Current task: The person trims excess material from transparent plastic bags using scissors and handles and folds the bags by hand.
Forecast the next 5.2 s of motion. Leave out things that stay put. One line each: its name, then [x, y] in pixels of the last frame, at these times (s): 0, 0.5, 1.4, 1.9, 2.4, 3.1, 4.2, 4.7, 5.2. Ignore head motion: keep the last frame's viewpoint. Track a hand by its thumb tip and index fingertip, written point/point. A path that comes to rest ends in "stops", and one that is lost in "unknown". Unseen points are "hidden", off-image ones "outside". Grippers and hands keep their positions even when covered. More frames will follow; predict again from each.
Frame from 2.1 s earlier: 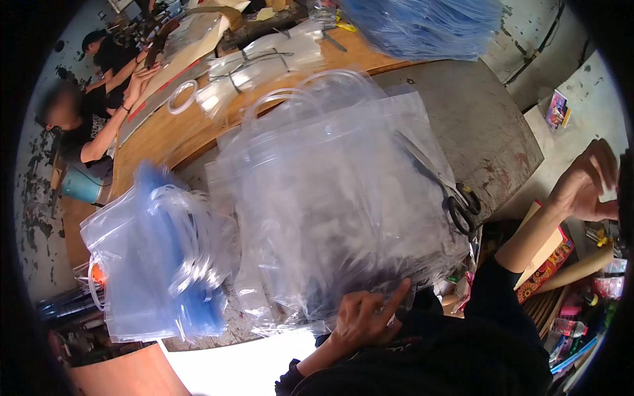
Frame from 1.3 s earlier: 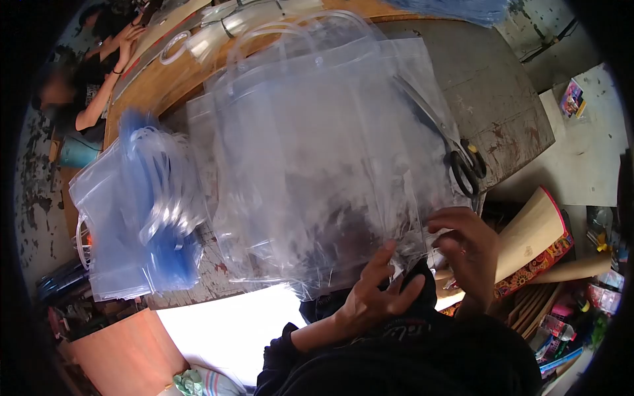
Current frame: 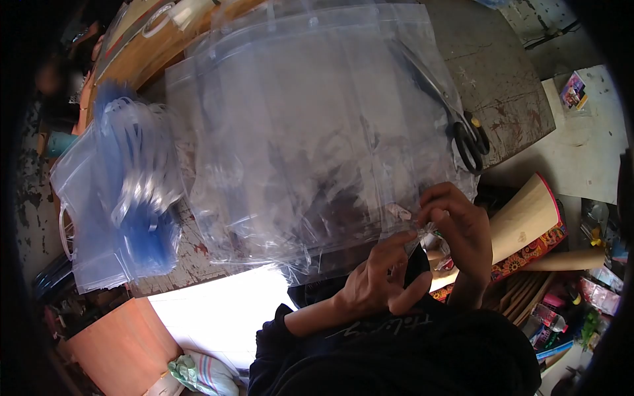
clear plastic bag with handles: [307, 137] [306, 141] [301, 157] [308, 145] [359, 89] hidden outside hidden hidden
clear plastic bag with handles: hidden hidden hidden hidden hidden [310, 109] [308, 120] [327, 132] [329, 142]
left hand: [401, 260]/[434, 276] [406, 249]/[388, 228] [390, 249]/[390, 245] [379, 247]/[379, 243] [414, 283]/[417, 268] [342, 219]/[333, 199] [350, 239]/[341, 205] [348, 238]/[334, 243] [290, 253]/[251, 236]
right hand: [427, 218]/[422, 217] [414, 241]/[413, 237] [405, 253]/[404, 246] [387, 278]/[398, 251] [517, 179]/[496, 165] unknown

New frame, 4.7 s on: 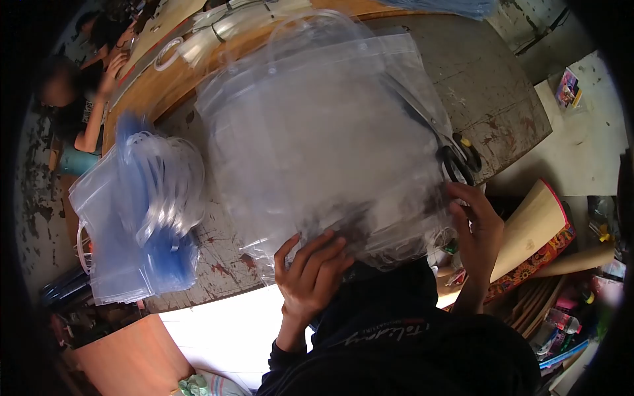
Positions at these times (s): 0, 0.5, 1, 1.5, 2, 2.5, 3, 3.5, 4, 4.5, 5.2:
clear plastic bag with handles: [327, 163] [329, 172] [332, 171] [317, 173] [318, 188] [327, 183] [353, 159] [362, 157] [360, 164] [94, 308] [316, 177]
left hand: [350, 257]/[337, 261] [298, 270]/[263, 257] [265, 269]/[223, 255] [365, 288]/[338, 257] [369, 298]/[357, 258] [361, 297]/[354, 256] [373, 286]/[388, 247] [371, 284]/[390, 250] [371, 293]/[367, 258] [247, 369]/[176, 373] [402, 278]/[374, 229]
right hand: [452, 205]/[454, 189] [460, 195]/[456, 182] [457, 216]/[452, 194] [449, 219]/[449, 194] [372, 286]/[369, 246] [374, 276]/[369, 250] [391, 230]/[393, 219] [401, 211]/[400, 202] [377, 226]/[382, 211] outside [467, 160]/[463, 124]

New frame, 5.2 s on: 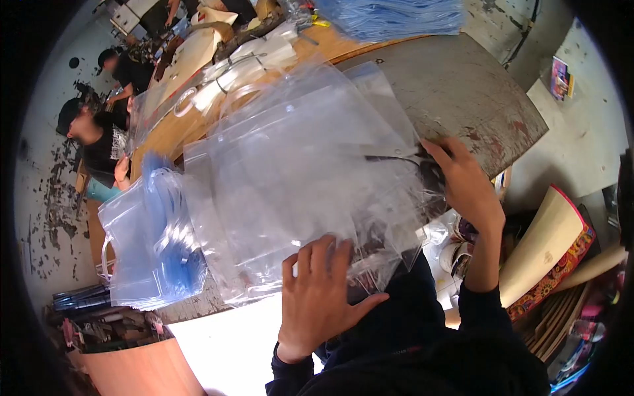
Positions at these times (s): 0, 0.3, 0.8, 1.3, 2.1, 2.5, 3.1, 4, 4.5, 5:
black-handled metal scissors: [414, 159] [427, 169] [432, 252] [422, 275] [418, 278] [415, 258] [417, 253] [418, 255] [417, 255] [417, 240]
clear plastic bag with handles: [292, 203] [295, 189] [295, 200] [297, 201] [299, 201] [301, 202] [301, 204] [297, 204] [298, 206] [306, 215]
left hand: [376, 294]/[342, 246] [394, 276]/[378, 244] [389, 275]/[380, 257] [388, 274]/[386, 260] [389, 279]/[387, 270] [396, 278]/[397, 265] [397, 277]/[397, 266] [401, 273]/[385, 231] [389, 279]/[377, 272] [407, 296]/[394, 299]
right hand: [443, 175]/[430, 141] [451, 207]/[444, 166] [423, 295]/[425, 277] [409, 315]/[414, 293] [419, 321]/[413, 304] [400, 295]/[410, 273] [395, 296]/[412, 275] [399, 293]/[413, 276] [414, 292]/[415, 276] [413, 280]/[419, 256]

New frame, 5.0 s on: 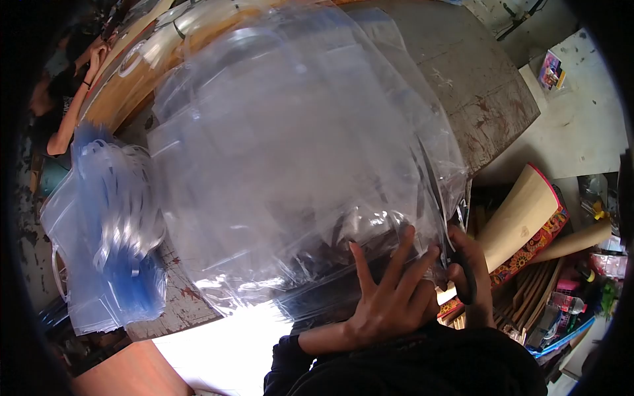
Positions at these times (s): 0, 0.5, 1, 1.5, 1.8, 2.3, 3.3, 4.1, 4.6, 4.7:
black-handled metal scissors: [443, 220] [443, 218] [442, 212] [448, 213] [450, 215] [478, 209] [477, 208] [467, 214] [476, 211] [482, 212]
clear plastic bag with handles: [292, 190] [295, 193] [294, 198] [310, 207] [312, 213] [308, 210] [318, 194] [301, 204] [296, 219] [299, 219]
left hand: [432, 286]/[414, 290] [434, 286]/[421, 289] [432, 284]/[419, 290] [446, 307]/[426, 311] [445, 313]/[427, 316] [430, 321]/[409, 321] [434, 310]/[456, 278] [399, 310]/[398, 265] [252, 349]/[233, 329] [253, 343]/[227, 326]
right hand: [452, 272]/[438, 237] [446, 268]/[436, 243] [445, 264]/[439, 239] [447, 260]/[446, 226] [445, 260]/[448, 234] [480, 251]/[463, 225] [437, 258]/[454, 224] [427, 255]/[443, 226] [432, 251]/[449, 223] [437, 251]/[456, 223]

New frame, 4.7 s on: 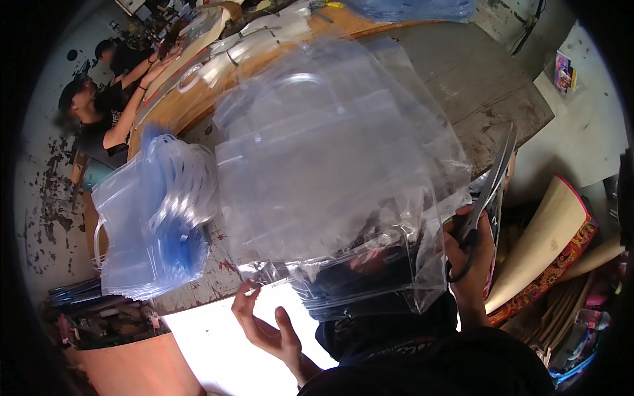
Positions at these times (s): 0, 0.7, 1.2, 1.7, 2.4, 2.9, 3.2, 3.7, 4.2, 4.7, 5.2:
black-handled metal scissors: [482, 200] [507, 206] [468, 221] [480, 217] [471, 197] [474, 206] [478, 208] [471, 209] [464, 208] [462, 201] [464, 210]
clear plastic bag with handles: [327, 208] [345, 233] [187, 232] [347, 181] [340, 171] [345, 178] [343, 183] [339, 181] [336, 181] [334, 179] [330, 189]
left hand: [272, 305]/[253, 290] [288, 327]/[255, 307] [108, 336]/[45, 277] [398, 267]/[423, 225] [414, 262]/[406, 259] [392, 264]/[389, 261] [400, 260]/[395, 259] [422, 267]/[415, 262] [431, 270]/[428, 265] [431, 269]/[433, 262] [438, 278]/[438, 268]
right hand: [444, 237]/[459, 212] [468, 238]/[483, 217] [434, 259]/[446, 236] [454, 251]/[460, 231] [436, 236]/[451, 211] [438, 237]/[452, 213] [439, 243]/[457, 214] [437, 248]/[450, 219] [433, 243]/[446, 214] [428, 241]/[443, 215] [434, 240]/[447, 220]

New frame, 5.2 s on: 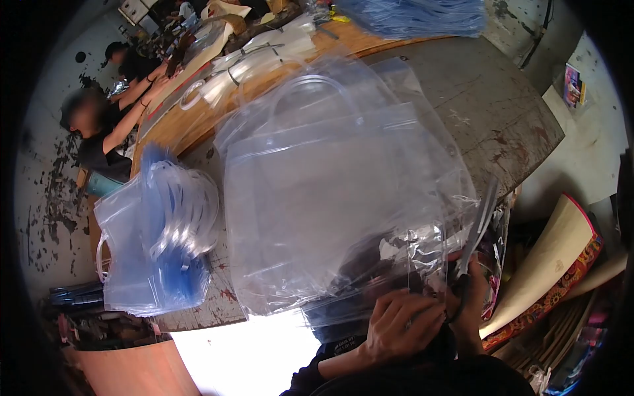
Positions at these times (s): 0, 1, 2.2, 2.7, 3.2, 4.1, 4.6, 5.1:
black-handled metal scissors: [470, 247] [581, 117] [486, 166] [489, 220] [481, 233] [458, 284] [459, 270] [459, 262]
clear plastic bag with handles: [332, 228] [491, 124] stops
clear plastic bag with handles: hidden [324, 183] [334, 192] [338, 198] [332, 204] [335, 200] [330, 205] [327, 204]
left hand: [438, 316]/[439, 308] [342, 294]/[328, 265] [296, 304]/[292, 303] [436, 290]/[429, 265] [433, 279]/[423, 263] [436, 279]/[422, 266] stops
right hand: [437, 278]/[451, 258] [574, 126]/[576, 118] [459, 210]/[474, 184] [451, 262]/[467, 236] [449, 283]/[461, 246] [431, 322]/[455, 290] [434, 320]/[452, 295] [435, 317]/[452, 295]

